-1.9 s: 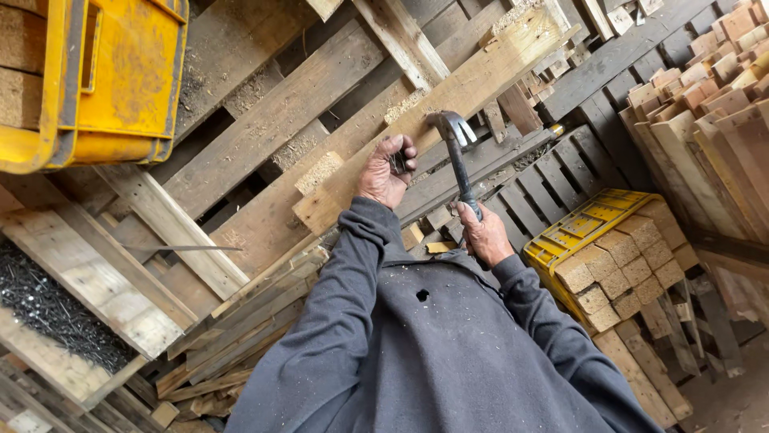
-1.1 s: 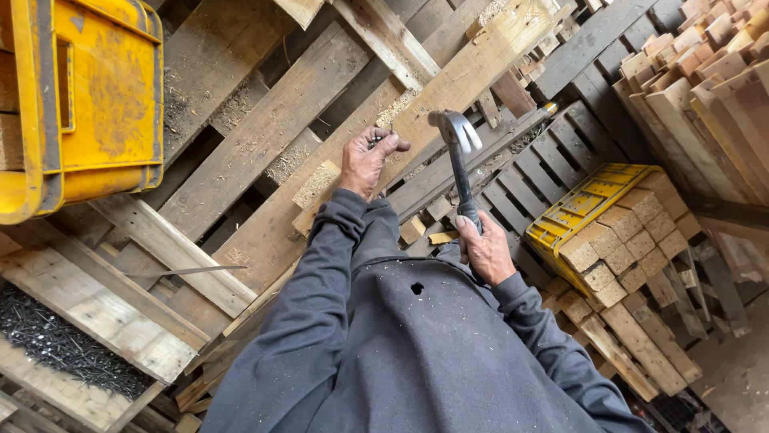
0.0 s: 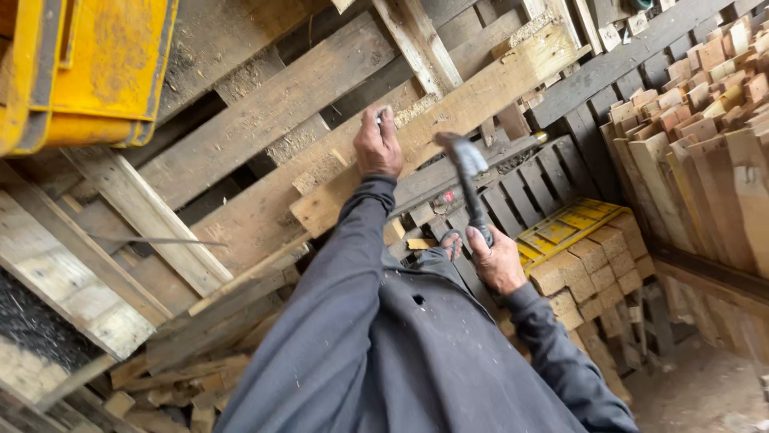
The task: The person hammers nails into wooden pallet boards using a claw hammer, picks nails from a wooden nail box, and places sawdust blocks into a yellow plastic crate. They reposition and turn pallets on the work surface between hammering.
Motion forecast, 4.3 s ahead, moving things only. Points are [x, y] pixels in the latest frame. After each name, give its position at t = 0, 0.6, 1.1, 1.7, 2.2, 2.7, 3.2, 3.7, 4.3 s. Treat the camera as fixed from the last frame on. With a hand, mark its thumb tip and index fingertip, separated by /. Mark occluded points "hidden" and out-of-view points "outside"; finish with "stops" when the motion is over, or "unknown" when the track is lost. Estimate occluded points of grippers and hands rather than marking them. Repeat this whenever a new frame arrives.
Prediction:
claw hammer: [466, 183] [585, 126] [483, 167] [445, 148] [339, 112] [345, 124] stops
wooden plank with blocks attached: [439, 126] [439, 126] [439, 126] [439, 126] [453, 111] [442, 117] [434, 111] [420, 114] [409, 126]
handful of nails: [380, 119] [377, 116] [373, 110] [278, 234] hidden hidden hidden [306, 205] [299, 196]
left hand: [387, 108]/[387, 104] [385, 105]/[381, 105] [380, 95]/[381, 99] [310, 227]/[269, 203] [319, 207]/[301, 163] [324, 211]/[301, 166] [318, 203]/[295, 163] [319, 197]/[314, 195] [310, 189]/[307, 187]
right hand: [478, 229]/[478, 232] [533, 195]/[521, 213] [485, 228]/[486, 240] [458, 199]/[469, 205] [392, 162]/[389, 120] [374, 201]/[325, 161] [369, 193]/[324, 153] [369, 188]/[323, 133] [360, 153]/[360, 145]

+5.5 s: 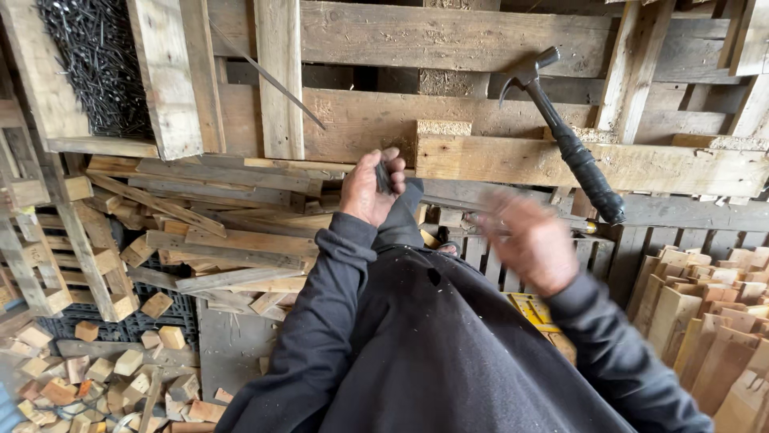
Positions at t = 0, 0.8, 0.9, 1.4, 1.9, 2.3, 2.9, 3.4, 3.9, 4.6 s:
claw hammer: [558, 126] [518, 193] [500, 204] [501, 208] [506, 213] [598, 217] [747, 316] outside [754, 332] [516, 202]
handful of nails: [383, 176] [423, 167] [426, 169] [440, 138] [451, 148] [410, 126] [401, 113] [399, 112] [398, 110] [406, 155]
left hand: [378, 150]/[394, 152] [423, 147]/[422, 147] [421, 148]/[420, 149] [462, 139]/[457, 134] [468, 150]/[463, 144] [422, 107]/[426, 97] [408, 99]/[397, 101] [389, 96]/[397, 102] [396, 95]/[396, 97] [423, 144]/[425, 142]
right hand: [478, 226]/[484, 206] [504, 237]/[503, 244] [491, 248]/[492, 254] [488, 239]/[492, 249] [490, 250]/[493, 257] [541, 266]/[533, 265] [575, 268]/[567, 232] [676, 285]/[658, 255] [611, 290]/[591, 241] [504, 237]/[508, 246]

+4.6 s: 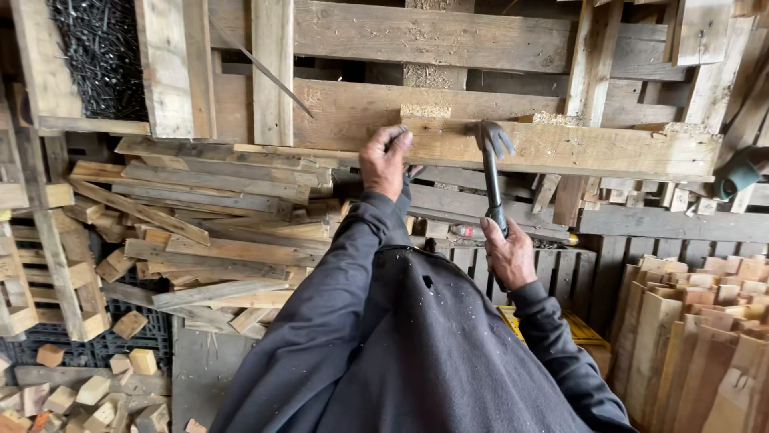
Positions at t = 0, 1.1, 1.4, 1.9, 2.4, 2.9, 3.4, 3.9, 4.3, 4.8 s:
claw hammer: [493, 183] [508, 187] [466, 188] [464, 184] [532, 217] [591, 233] [455, 158] [458, 42] [463, 13] [469, 35]
wooden plank with blocks attached: [555, 149] [555, 149] [555, 149] [555, 149] [555, 149] [555, 149] [555, 149] [555, 149] [555, 149] [575, 153]
left hand: [406, 132]/[408, 131] [411, 142]/[408, 122] [414, 168]/[400, 98] [415, 159]/[407, 92] [420, 159]/[415, 88] [419, 160]/[409, 90] [415, 145]/[396, 82] [111, 2]/[126, 27] [161, 36]/[111, 18] [495, 177]/[477, 159]
right hand: [485, 221]/[489, 233] [495, 240]/[490, 243] [475, 218]/[485, 224] [485, 214]/[491, 209] [493, 206]/[500, 206] [510, 203]/[518, 189] [463, 197]/[466, 214] [462, 89]/[471, 86] [471, 67]/[490, 51] [520, 126]/[530, 109]

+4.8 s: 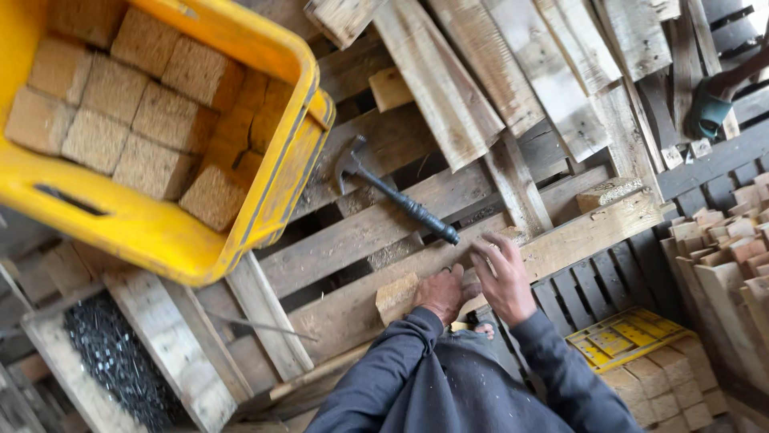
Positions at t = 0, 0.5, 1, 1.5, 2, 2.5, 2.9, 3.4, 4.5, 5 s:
wooden plank with blocks attached: [535, 256] [519, 271] [516, 342] outside outside outside hidden hidden hidden hidden
pressed sawdust block: [214, 198] hidden hidden hidden hidden hidden hidden hidden hidden [359, 223]
left hand: [482, 292]/[458, 276] [456, 298]/[432, 290] [424, 338]/[413, 325] outside outside outside outside [531, 396]/[528, 372] [275, 162]/[224, 111] [353, 244]/[285, 172]
right hand: [475, 261]/[475, 245] [487, 293]/[489, 300] [471, 395]/[443, 389] outside outside outside outside [544, 368]/[529, 351] [284, 168]/[263, 149] [388, 242]/[375, 200]

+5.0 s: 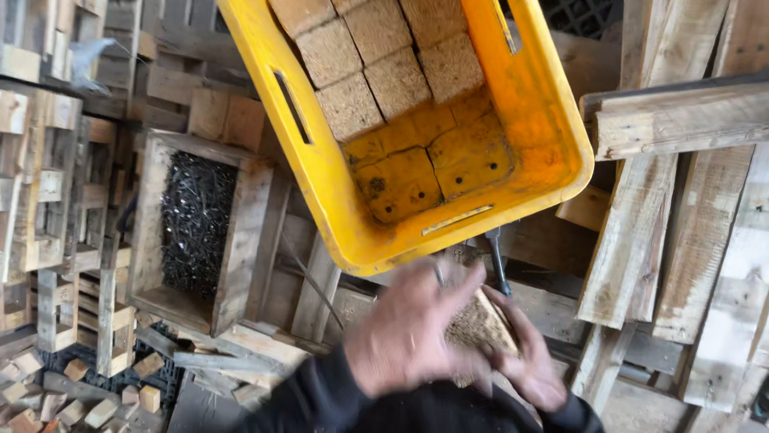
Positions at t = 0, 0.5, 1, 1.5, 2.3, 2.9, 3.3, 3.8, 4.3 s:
claw hammer: [497, 265] [497, 265] [497, 265] [498, 274] [542, 347] [552, 361] stops
pressed sawdust block: [478, 327] [448, 311] [445, 306] [448, 310] [448, 310] [446, 296] [556, 263] [533, 243] [520, 244]
pressed sawdust block: [398, 83] [402, 94] [409, 103] [452, 154] [496, 247] [528, 257] stops
pressed sawdust block: [452, 67] [457, 83] [466, 103] [494, 165] [547, 262] [568, 279] stops
left hand: [487, 378]/[481, 263] [462, 148]/[437, 73] [427, 128]/[437, 65] [450, 188]/[417, 102] [499, 274]/[532, 213] [443, 254]/[432, 236] [493, 253]/[494, 242] [500, 299]/[501, 263] [361, 137]/[351, 71]
right hand: [481, 356]/[486, 292] [461, 314]/[472, 284] [460, 319]/[470, 286] [493, 307]/[514, 288] [534, 379]/[558, 356] [442, 333]/[439, 291] [525, 286]/[581, 240] [504, 259]/[552, 211] [483, 254]/[531, 210]

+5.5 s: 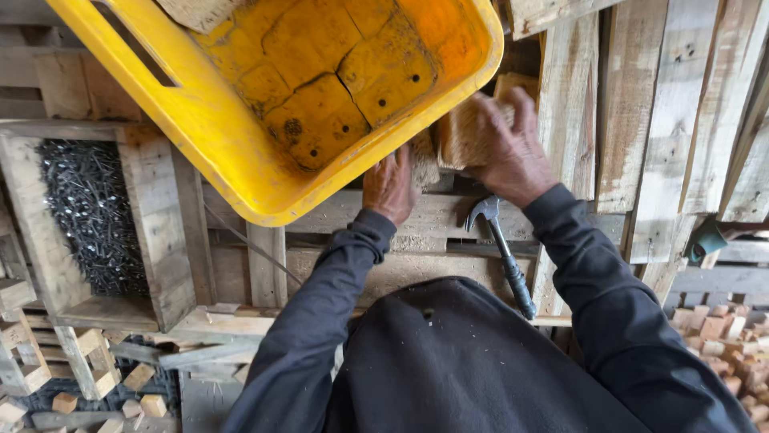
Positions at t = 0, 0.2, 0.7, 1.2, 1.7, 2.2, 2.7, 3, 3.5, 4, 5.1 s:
claw hammer: [505, 253] [505, 253] [505, 253] [505, 253] [505, 253] [505, 253] [505, 253] [498, 244] [499, 239] [498, 239] [458, 196]
pressed sawdust block: [471, 135] [504, 127] [471, 147] [465, 141] [498, 126] [473, 141] [477, 138] [477, 138] [477, 138] [477, 138] hidden
pressed sawdust block: [421, 162] [418, 165] [413, 165] [403, 164] [406, 152] [388, 195] [373, 195] [392, 180] [420, 153] [409, 166] hidden
pressed sawdust block: [198, 11] [198, 11] [198, 11] [198, 11] [198, 11] [198, 11] [198, 11] [198, 11] [198, 11] [198, 11] outside
left hand: [407, 183]/[399, 133] [402, 179]/[412, 137] [411, 192]/[387, 140] [392, 192]/[385, 139] [412, 182]/[375, 130] [392, 223]/[364, 172] [373, 220]/[357, 172] [386, 204]/[375, 150] [415, 182]/[410, 128] [409, 185]/[397, 130] outside
right hand: [468, 170]/[480, 92] [482, 176]/[516, 92] [466, 184]/[479, 115] [453, 181]/[471, 108] [471, 171]/[512, 91] [457, 189]/[499, 126] [475, 276]/[498, 241] [495, 254]/[513, 227] [495, 254]/[510, 231] [480, 249]/[499, 231] outside

